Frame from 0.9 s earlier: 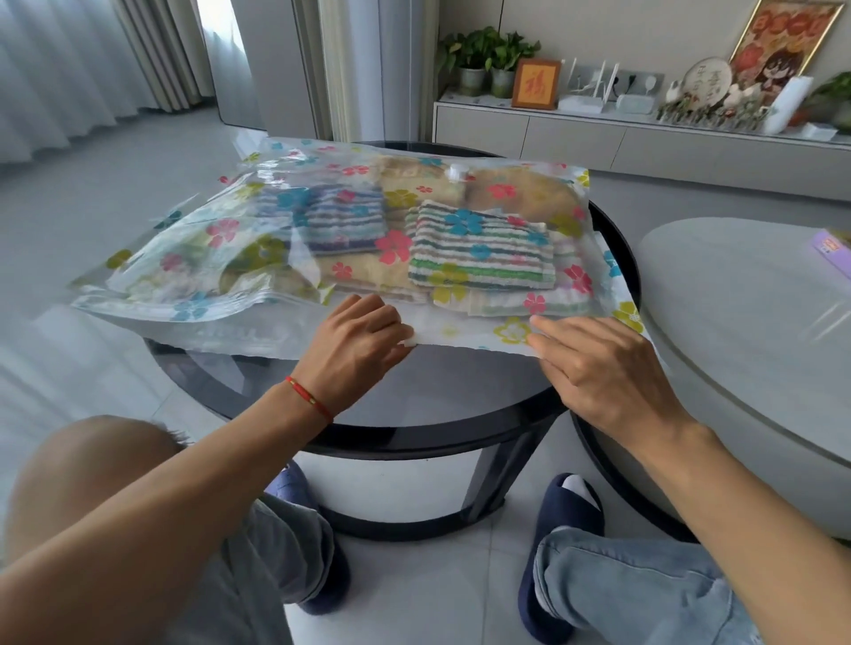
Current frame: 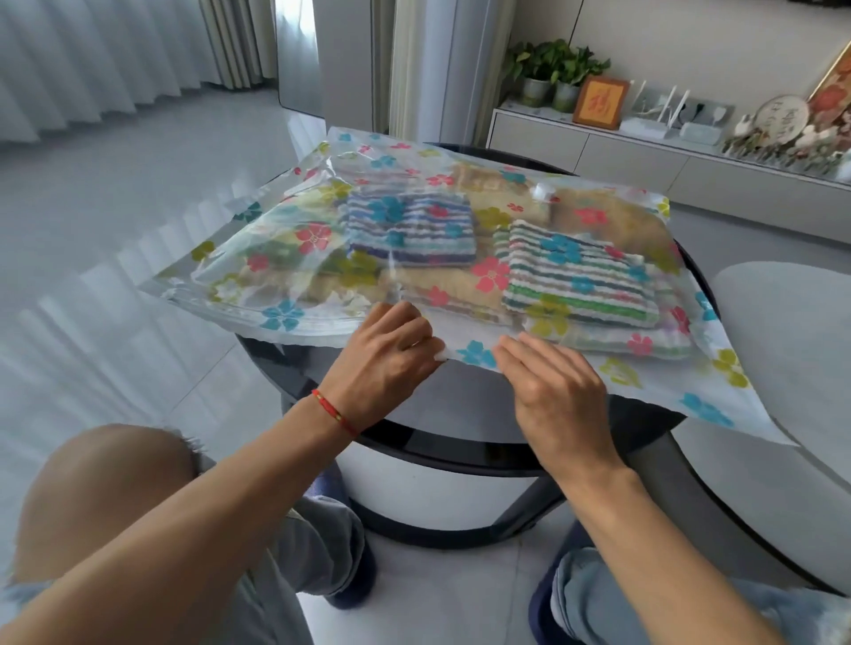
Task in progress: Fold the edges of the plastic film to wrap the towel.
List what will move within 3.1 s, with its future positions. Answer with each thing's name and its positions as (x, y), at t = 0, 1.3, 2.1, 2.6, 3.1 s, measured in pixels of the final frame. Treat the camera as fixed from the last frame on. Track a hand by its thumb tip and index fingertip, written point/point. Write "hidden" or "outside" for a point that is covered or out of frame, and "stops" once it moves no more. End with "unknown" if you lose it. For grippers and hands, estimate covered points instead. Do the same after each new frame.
left hand: (447, 346)/(434, 347) (297, 343)/(291, 346) (250, 349)/(245, 340) (174, 355)/(175, 340) (149, 355)/(154, 342)
right hand: (529, 371)/(508, 348) (441, 376)/(412, 348) (319, 362)/(304, 341) (321, 371)/(300, 342) (236, 359)/(218, 337)

